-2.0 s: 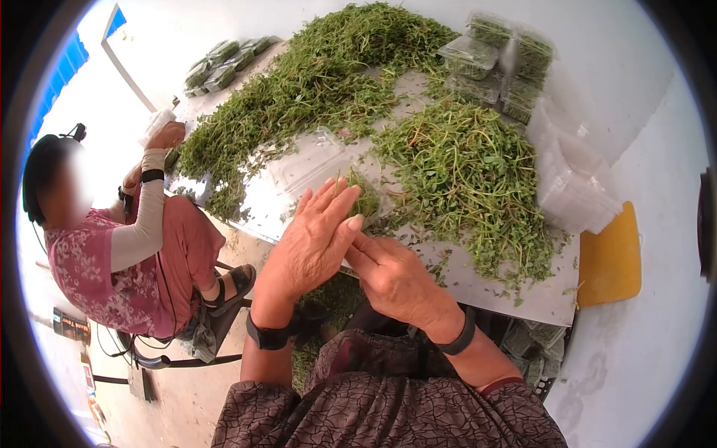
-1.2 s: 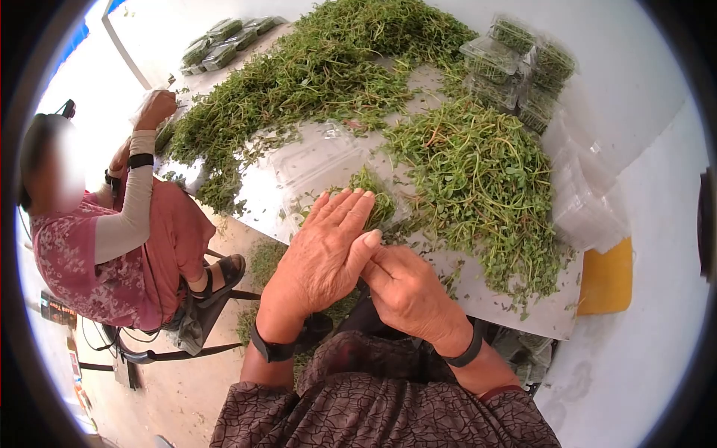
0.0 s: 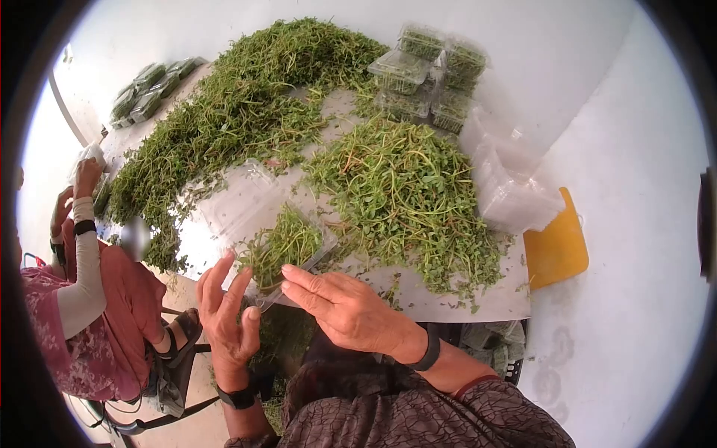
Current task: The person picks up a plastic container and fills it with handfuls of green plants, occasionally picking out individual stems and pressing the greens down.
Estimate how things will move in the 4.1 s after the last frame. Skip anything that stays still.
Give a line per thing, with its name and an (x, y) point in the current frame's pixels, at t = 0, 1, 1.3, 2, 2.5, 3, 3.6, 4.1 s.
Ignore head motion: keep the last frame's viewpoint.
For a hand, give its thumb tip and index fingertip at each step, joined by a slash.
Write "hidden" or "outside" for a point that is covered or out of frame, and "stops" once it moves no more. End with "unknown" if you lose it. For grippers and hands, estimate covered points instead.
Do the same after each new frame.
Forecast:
green sprig with curved pale stem: hidden (424, 150) (450, 130) (370, 125) (299, 243) (284, 258) (270, 267) (284, 248)
left hand: (256, 302)/(243, 271) (244, 280)/(251, 261) (243, 279)/(251, 258) (247, 278)/(247, 256) (250, 279)/(232, 250) (252, 279)/(234, 250) (254, 281)/(237, 249) (253, 278)/(250, 255)
right hand: (317, 307)/(288, 285) (441, 149)/(445, 155) (461, 126)/(458, 129) (373, 129)/(361, 133) (311, 221)/(309, 218) (303, 261)/(287, 259) (279, 265)/(266, 268) (310, 236)/(289, 237)

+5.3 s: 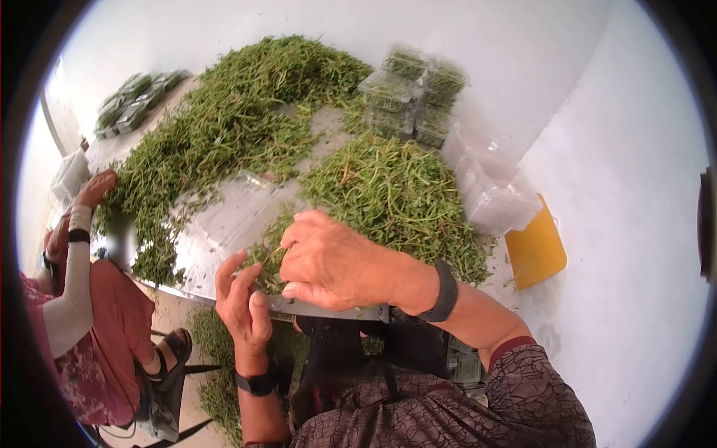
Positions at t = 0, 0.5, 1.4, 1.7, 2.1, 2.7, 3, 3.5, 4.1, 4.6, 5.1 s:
thin green sprig: hidden hidden (417, 141) (410, 133) (263, 223) (265, 247) (265, 254) hidden hidden hidden hidden
thin green sprig: hidden hidden hidden hidden hidden hidden hidden hidden (434, 182) (384, 166) (290, 232)
left hand: (260, 291)/(256, 266) (258, 290)/(254, 267) (257, 290)/(253, 266) (258, 291)/(253, 265) (258, 291)/(249, 260) stops
right hand: (291, 297)/(300, 283) (330, 210)/(335, 204) (433, 127)/(422, 125) (420, 111)/(416, 110) (287, 179)/(283, 182) (285, 248)/(275, 239) (281, 264)/(285, 256) (418, 177)/(429, 172) (446, 170)/(446, 173) (408, 154)/(404, 154) (307, 210)/(308, 200)

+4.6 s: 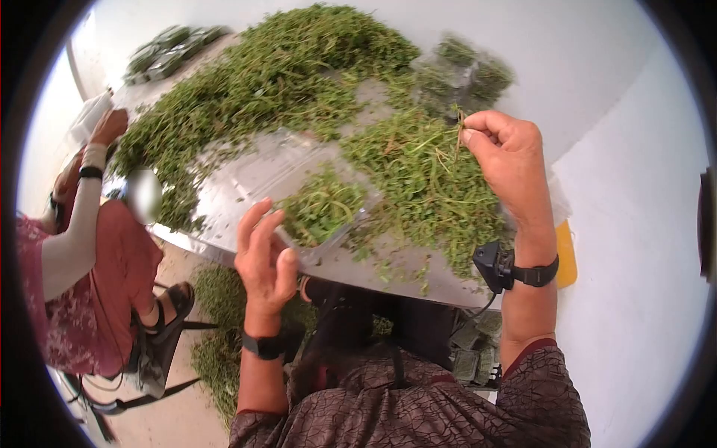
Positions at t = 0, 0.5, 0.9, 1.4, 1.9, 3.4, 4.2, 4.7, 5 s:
thin green sprig: (441, 140) (333, 191) (307, 203) (307, 194) hidden hidden hidden hidden hidden
long thick-stemmed green sprig: hidden hidden hidden hidden hidden (481, 137) (468, 147) (453, 114) (426, 102)
right hand: (467, 132)/(462, 132) (355, 170)/(356, 160) (340, 204)/(321, 196) (341, 217)/(327, 207) (459, 147)/(456, 147) (492, 138)/(486, 137) (479, 148)/(474, 144) (461, 124)/(458, 123) (433, 107)/(431, 106)

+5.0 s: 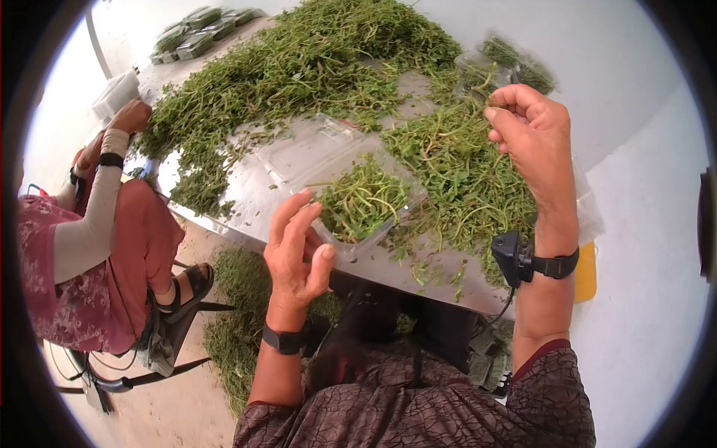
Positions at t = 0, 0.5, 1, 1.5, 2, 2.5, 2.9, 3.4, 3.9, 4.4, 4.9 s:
long thick-stemmed green sprig: (482, 103) (492, 86) (373, 162) (348, 206) (340, 201) hidden hidden hidden hidden hidden hidden
left hand: (330, 241)/(316, 206) (330, 243)/(313, 206) (333, 241)/(302, 195) (336, 246)/(296, 198) (326, 239)/(296, 194) (335, 232)/(332, 190) (355, 229)/(346, 201) (334, 246)/(325, 216) (359, 230)/(340, 202) (408, 231)/(395, 204) (407, 230)/(393, 200)
right hand: (487, 109)/(485, 108) (511, 81)/(503, 79) (403, 146)/(394, 138) (393, 197)/(380, 181) (373, 231)/(364, 209) (380, 274)/(375, 243) (384, 272)/(380, 245) (392, 269)/(382, 243) (390, 269)/(379, 245) (420, 273)/(421, 256) (433, 282)/(434, 269)

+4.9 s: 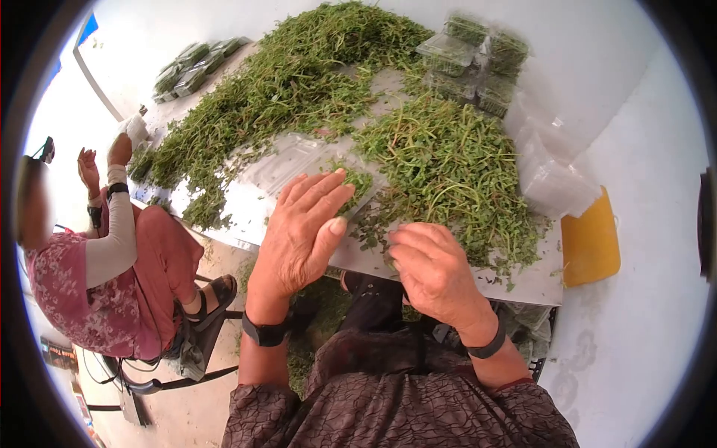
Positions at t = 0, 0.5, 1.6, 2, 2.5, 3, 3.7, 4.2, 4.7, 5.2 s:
small leafy green sprig: hidden hidden (456, 91) (331, 133) hidden hidden hidden hidden hidden hidden
forked green sprig: hidden hidden hidden hidden hidden hidden (472, 128) (479, 92) (322, 166) (318, 190)
left hand: (346, 216)/(343, 192) (330, 229)/(327, 205) (262, 229)/(262, 205) (278, 219)/(264, 194) (279, 221)/(268, 193) stops
right hand: (399, 266)/(396, 252) (443, 203)/(440, 187) (469, 91)/(465, 85) (339, 133)/(340, 122) (450, 116)/(456, 105) (473, 131)/(484, 133) (483, 132)/(481, 134) (505, 95)/(502, 92) (344, 153)/(337, 147) (356, 209)/(346, 195)

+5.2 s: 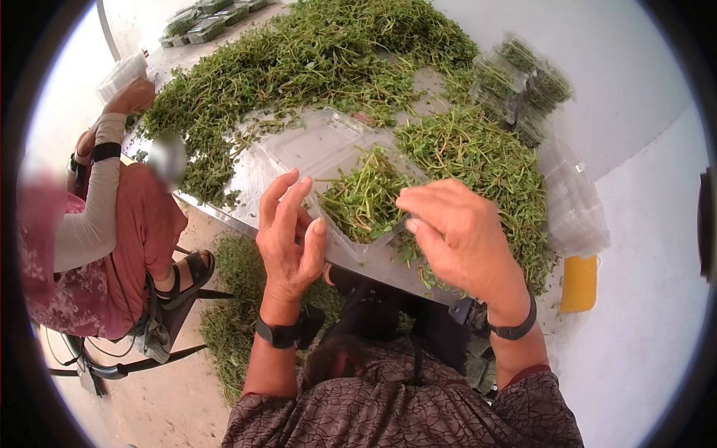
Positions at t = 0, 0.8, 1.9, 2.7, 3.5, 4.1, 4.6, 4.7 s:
open clear plastic clamshell container: (342, 175) (350, 174) (354, 183) (352, 182) (351, 180) (354, 186) stops
left hand: (318, 217)/(306, 179) (366, 221)/(367, 192) (377, 263)/(392, 225) (391, 201)/(376, 180) (399, 249)/(376, 215) (374, 256)/(364, 211) (367, 269)/(358, 241) (369, 268)/(360, 241)
right hand: (416, 221)/(409, 205) (392, 291)/(387, 271) (429, 278)/(430, 259) (414, 275)/(412, 249) (416, 275)/(409, 247) stops

